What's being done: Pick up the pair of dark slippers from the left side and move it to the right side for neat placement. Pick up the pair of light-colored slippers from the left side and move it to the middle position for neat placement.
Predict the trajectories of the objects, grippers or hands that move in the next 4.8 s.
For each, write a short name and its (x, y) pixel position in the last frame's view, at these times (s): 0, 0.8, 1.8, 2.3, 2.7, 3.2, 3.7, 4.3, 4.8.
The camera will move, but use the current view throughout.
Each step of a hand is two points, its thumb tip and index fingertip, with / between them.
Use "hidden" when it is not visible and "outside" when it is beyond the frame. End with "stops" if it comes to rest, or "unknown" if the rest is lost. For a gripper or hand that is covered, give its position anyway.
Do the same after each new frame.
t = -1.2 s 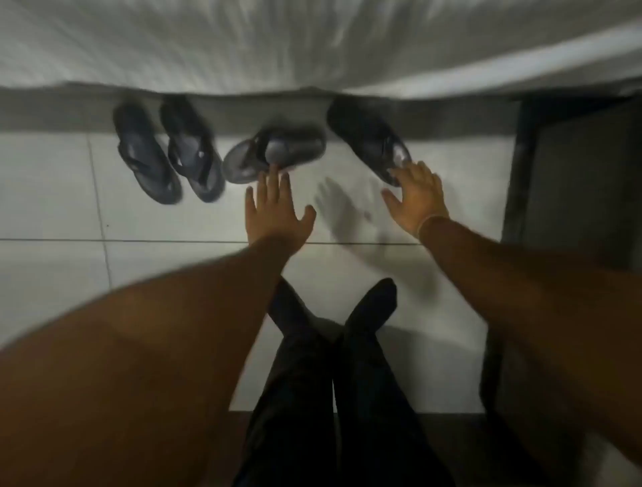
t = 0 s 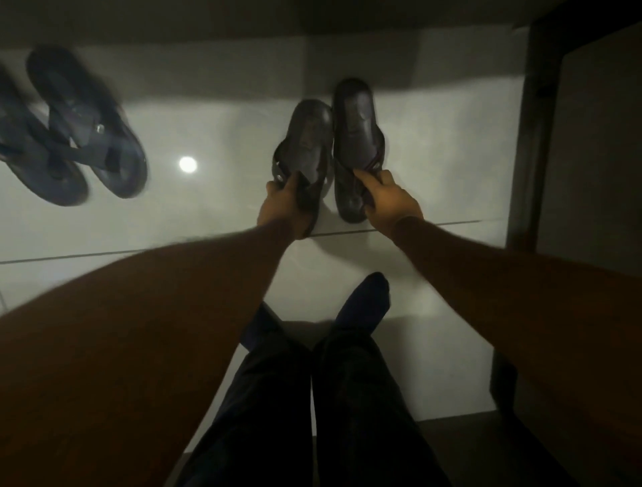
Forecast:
blue-gray flip-flop: (27, 147) (27, 147) (27, 147) (27, 147) (27, 147) (27, 147) (24, 158) (28, 182) (28, 187)
blue-gray flip-flop: (89, 122) (89, 122) (89, 122) (89, 122) (89, 122) (89, 122) (89, 133) (78, 182) (79, 180)
left hand: (316, 205)/(304, 178) (325, 201)/(308, 169) (327, 207)/(318, 174) (238, 240)/(194, 167) (94, 233)/(53, 177) outside (19, 209)/(24, 174) (21, 225)/(27, 206) (23, 230)/(26, 211)
right hand: (367, 205)/(357, 168) (363, 217)/(366, 180) (353, 210)/(364, 169) (340, 209)/(338, 110) (218, 195)/(200, 105) (66, 191)/(67, 136) (81, 175)/(77, 147) (61, 225)/(65, 204) (62, 224)/(67, 202)

